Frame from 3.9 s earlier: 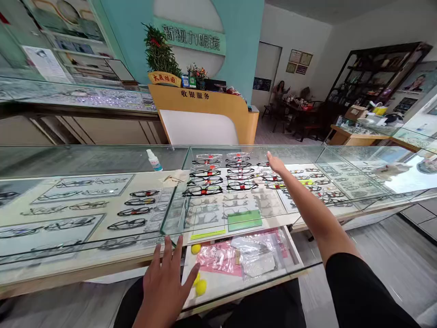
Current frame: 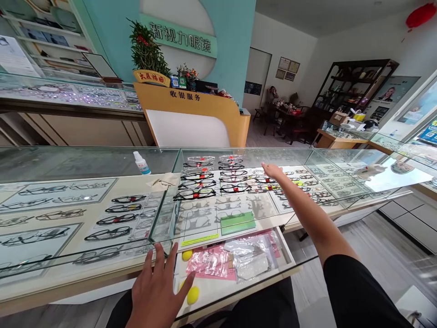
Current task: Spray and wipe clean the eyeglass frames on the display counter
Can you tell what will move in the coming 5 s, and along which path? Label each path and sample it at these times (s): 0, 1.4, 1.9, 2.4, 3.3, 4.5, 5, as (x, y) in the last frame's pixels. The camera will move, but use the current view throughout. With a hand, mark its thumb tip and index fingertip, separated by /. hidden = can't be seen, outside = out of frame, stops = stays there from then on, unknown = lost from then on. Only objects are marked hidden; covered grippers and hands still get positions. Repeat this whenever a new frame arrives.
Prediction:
dark eyeglasses with red tag: (263, 180) (263, 180) (263, 180) (263, 180) hidden (262, 240) (263, 209)
thin brownish eyeglasses: (261, 173) (261, 203) (259, 203) (260, 201) (259, 205) hidden hidden
right hand: (262, 163)/(264, 174) (258, 204)/(260, 201) (255, 201)/(256, 199) (259, 201)/(260, 197) unknown

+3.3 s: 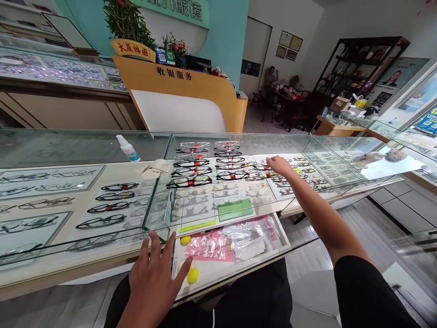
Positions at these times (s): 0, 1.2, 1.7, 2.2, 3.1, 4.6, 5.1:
brown thin-rimmed eyeglasses: (259, 177) (259, 177) (259, 177) (259, 177) (259, 175) (268, 197) (260, 195)
dark eyeglasses with red tag: hidden (260, 228) (260, 196) stops

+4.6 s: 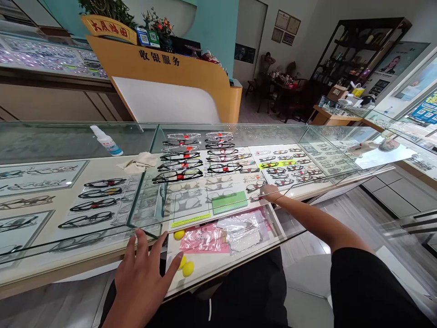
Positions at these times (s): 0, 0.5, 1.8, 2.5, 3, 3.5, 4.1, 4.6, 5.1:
black eyeglasses with red tag: (225, 169) (225, 169) (225, 169) (230, 252) (226, 202) stops
brown thin-rimmed eyeglasses: (263, 190) (256, 188) (257, 198) stops
right hand: (261, 197)/(262, 194) (256, 189)/(257, 184) (228, 166)/(228, 166) (235, 245)/(234, 244) (228, 202)/(231, 201) unknown

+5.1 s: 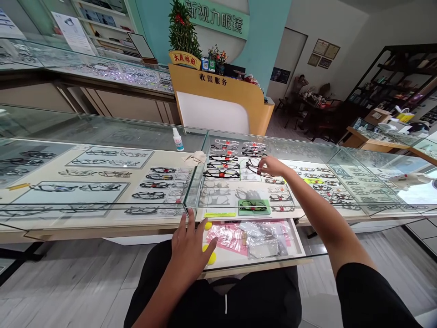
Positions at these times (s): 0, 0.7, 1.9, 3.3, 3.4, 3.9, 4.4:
dark thin-rimmed eyeglasses: (255, 169) (246, 234) (250, 192) stops
dark thin-rimmed eyeglasses: (255, 164) (246, 226) (249, 184) stops
right hand: (259, 170)/(260, 172) (254, 235)/(255, 239) (252, 194)/(251, 193) (254, 185)/(250, 183) (254, 185)/(250, 184) (252, 188)/(251, 188) (253, 193)/(252, 194)

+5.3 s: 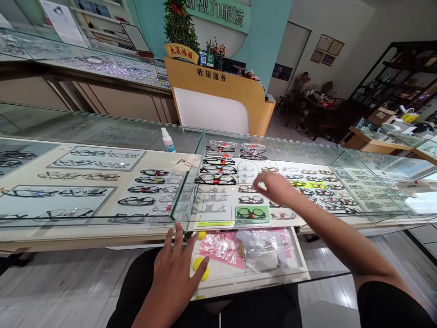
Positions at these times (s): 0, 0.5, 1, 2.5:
black oval eyeglasses: (253, 156) (250, 155) (252, 163) (248, 182)
right hand: (253, 189)/(253, 192) (253, 159)/(254, 157) (255, 166)/(258, 166) (252, 186)/(251, 185)

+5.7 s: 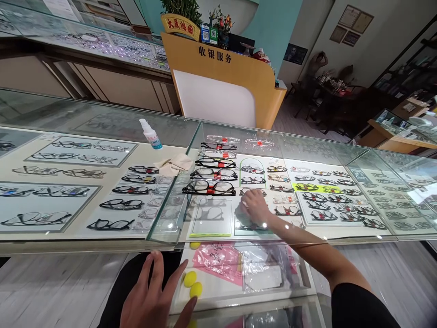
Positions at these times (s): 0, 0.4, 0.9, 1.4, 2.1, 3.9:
clear eyeglasses with red tag: (259, 143) (259, 143) (257, 143) (256, 174) (253, 224) (251, 166)
left hand: (188, 292)/(183, 262) (188, 292)/(185, 261) (187, 291)/(186, 259) (192, 289)/(188, 258) (189, 288)/(183, 253) unknown
right hand: (241, 203)/(240, 203) (251, 233)/(255, 236) (259, 149)/(258, 147) (270, 188)/(255, 176) (262, 238)/(255, 218) (252, 170)/(252, 168)

